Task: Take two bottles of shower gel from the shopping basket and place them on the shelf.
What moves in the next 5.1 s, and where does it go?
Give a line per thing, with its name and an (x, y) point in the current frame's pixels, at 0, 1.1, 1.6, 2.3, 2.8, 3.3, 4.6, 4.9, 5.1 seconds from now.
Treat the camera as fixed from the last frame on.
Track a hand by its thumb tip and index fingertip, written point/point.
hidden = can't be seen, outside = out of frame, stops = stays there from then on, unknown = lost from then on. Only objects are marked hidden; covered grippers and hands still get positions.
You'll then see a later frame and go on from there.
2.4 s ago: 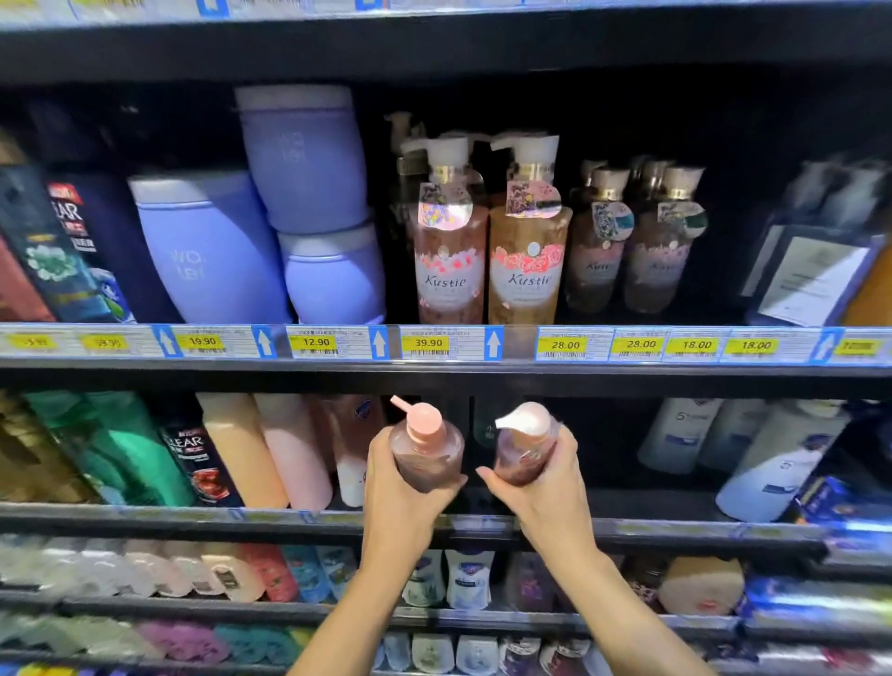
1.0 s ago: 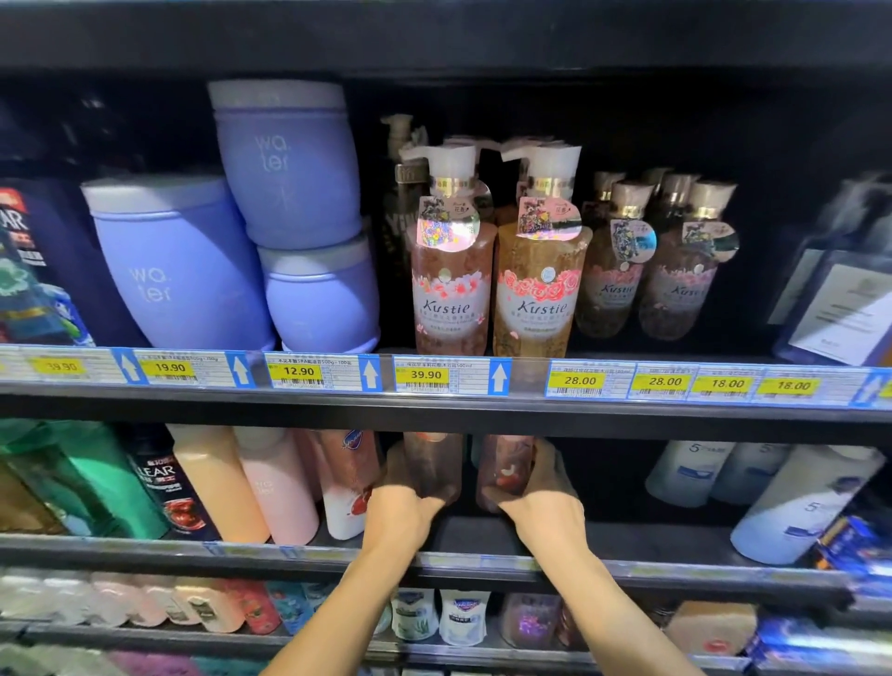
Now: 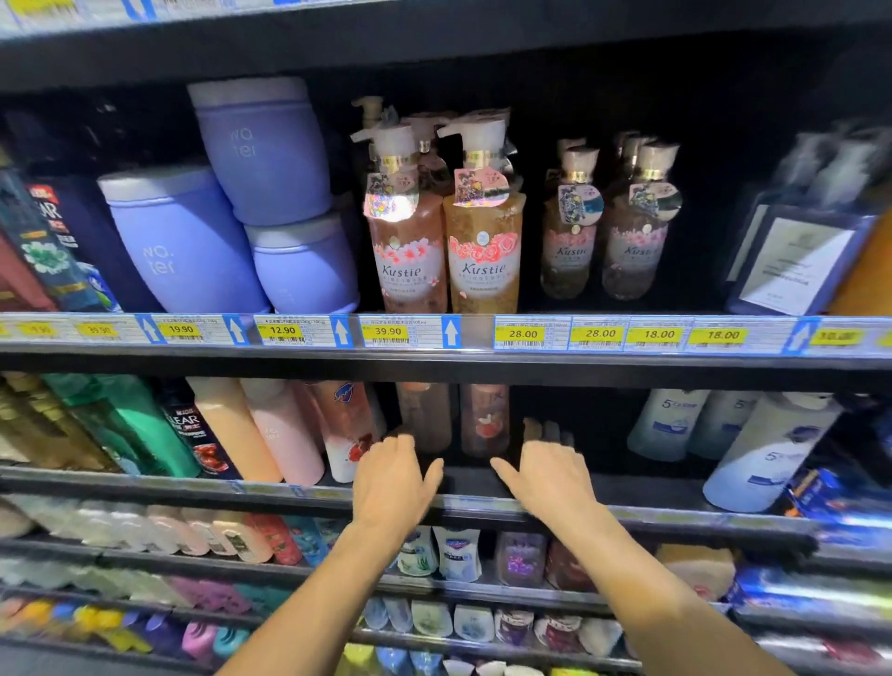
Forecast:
left hand: (439, 453)/(412, 454) outside outside outside outside outside outside outside outside
right hand: (495, 455)/(527, 448) outside outside outside outside outside outside outside outside

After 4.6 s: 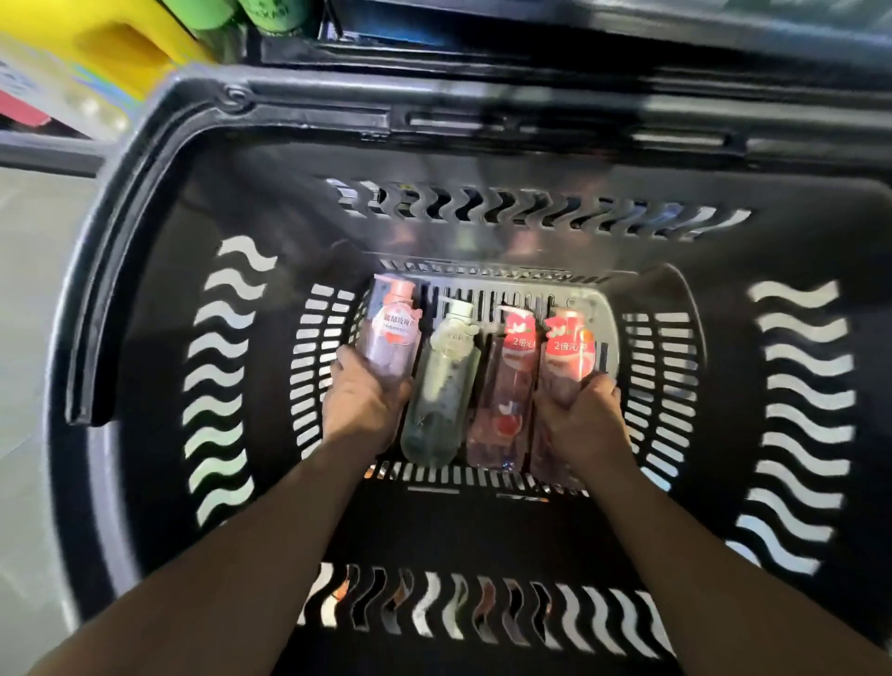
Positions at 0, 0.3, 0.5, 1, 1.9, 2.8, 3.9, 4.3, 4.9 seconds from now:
pale pink pump bottle: (389, 339) (394, 339) (392, 372) hidden hidden hidden hidden hidden hidden
pink LUX pump bottle: (564, 383) (608, 387) (752, 415) hidden hidden hidden hidden hidden hidden
left hand: (407, 378)/(363, 367) (370, 349)/(384, 352) (471, 489)/(356, 389) unknown
right hand: (537, 390)/(577, 389) (574, 403)/(618, 385) (688, 471)/(795, 412) unknown

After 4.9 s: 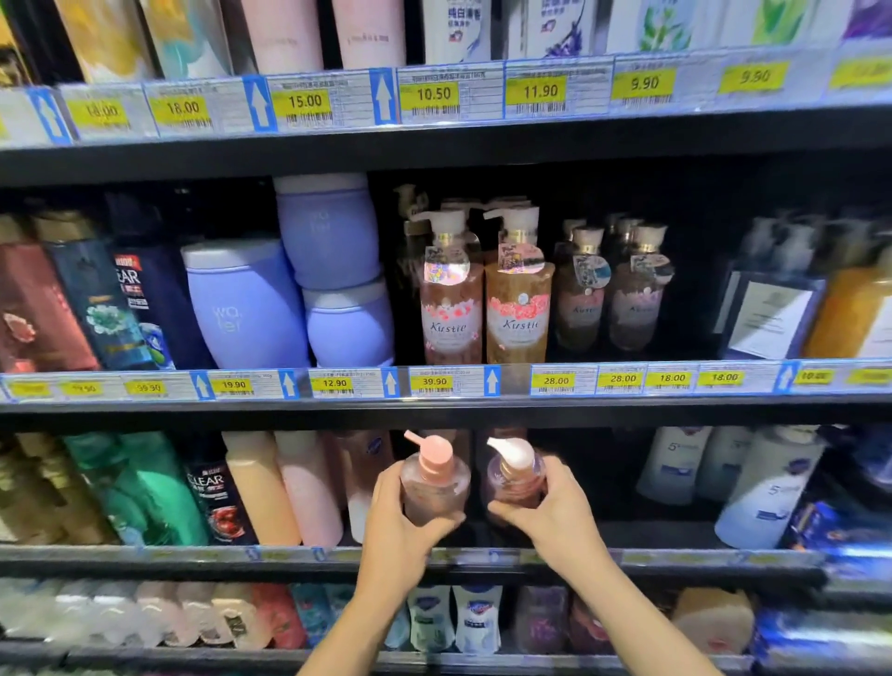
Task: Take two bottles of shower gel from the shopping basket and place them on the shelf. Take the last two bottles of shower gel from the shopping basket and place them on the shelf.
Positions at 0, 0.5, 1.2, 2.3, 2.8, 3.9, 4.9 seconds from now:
left hand: (464, 520)/(427, 463) (459, 498)/(416, 503) (458, 500)/(421, 504) (506, 565)/(448, 531) outside/(536, 621) outside outside
right hand: (491, 513)/(516, 478) (491, 491)/(535, 507) (494, 497)/(528, 511) (548, 567)/(563, 511) outside/(696, 614) outside outside

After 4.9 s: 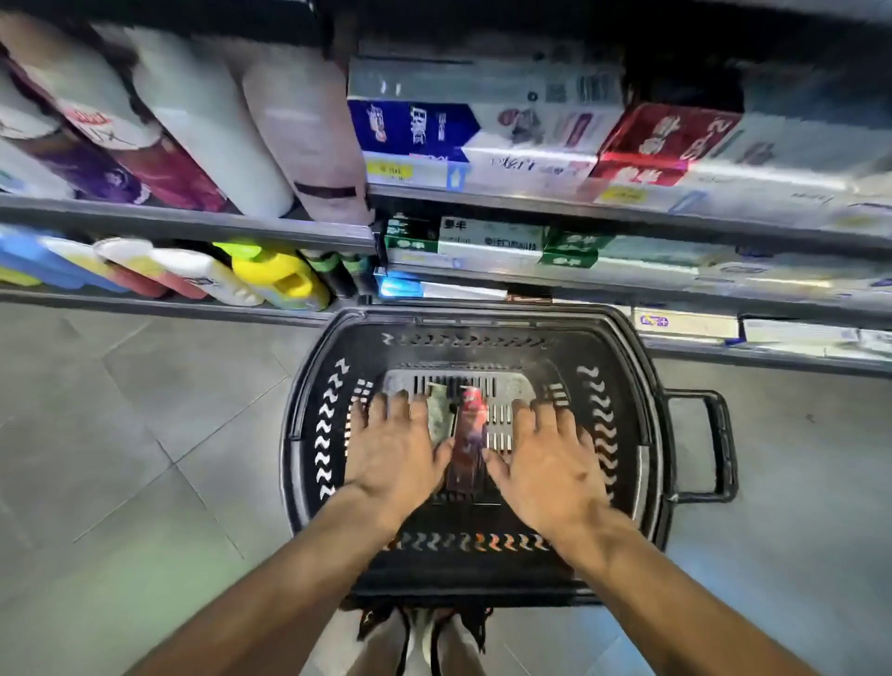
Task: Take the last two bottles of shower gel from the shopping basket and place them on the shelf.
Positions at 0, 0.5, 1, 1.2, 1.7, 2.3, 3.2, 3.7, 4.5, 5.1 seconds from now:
pale green pump bottle: (438, 415) (438, 415) (433, 435) (435, 435) (418, 436) (413, 321) hidden hidden hidden hidden
pink LUX pump bottle: (468, 439) (468, 439) (468, 439) (467, 438) (477, 434) (819, 319) hidden hidden hidden hidden
left hand: (451, 432)/(415, 390) (432, 444)/(414, 415) (454, 435)/(416, 428) (453, 442)/(426, 429) (441, 443)/(416, 424) (518, 449)/(401, 272) unknown
right hand: (486, 441)/(524, 394) (474, 481)/(485, 434) (453, 438)/(480, 434) (448, 444)/(471, 435) (459, 440)/(479, 431) (680, 440)/(798, 285) unknown

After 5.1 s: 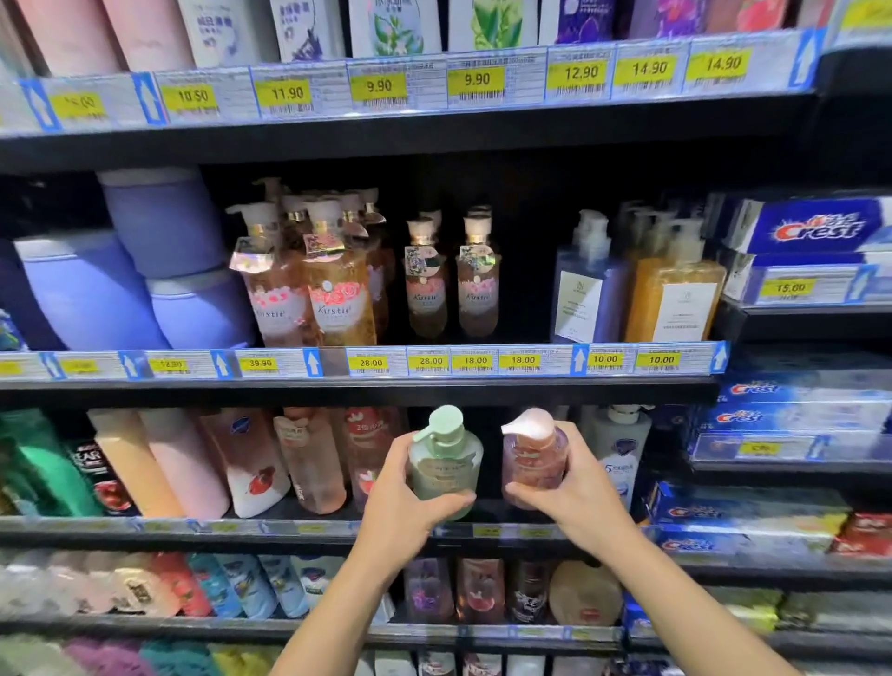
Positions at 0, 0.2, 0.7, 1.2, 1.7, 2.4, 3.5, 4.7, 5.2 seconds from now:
pale pink pump bottle: (311, 460) (311, 460) (311, 460) (311, 460) (311, 460) (311, 460) (311, 460) (294, 468) (298, 464)
left hand: (472, 501)/(439, 438) (476, 498)/(447, 447) (479, 478)/(441, 477) (470, 495)/(435, 485) (468, 484)/(436, 484) (396, 474)/(327, 462) (394, 483)/(336, 461) (321, 484)/(289, 470) (426, 517)/(387, 473)
right hand: (507, 492)/(529, 438) (508, 494)/(532, 456) (507, 487)/(535, 473) (510, 491)/(552, 478) (512, 477)/(547, 480) (581, 487)/(652, 467) (585, 491)/(639, 465) (508, 473)/(545, 475) (512, 487)/(545, 480)

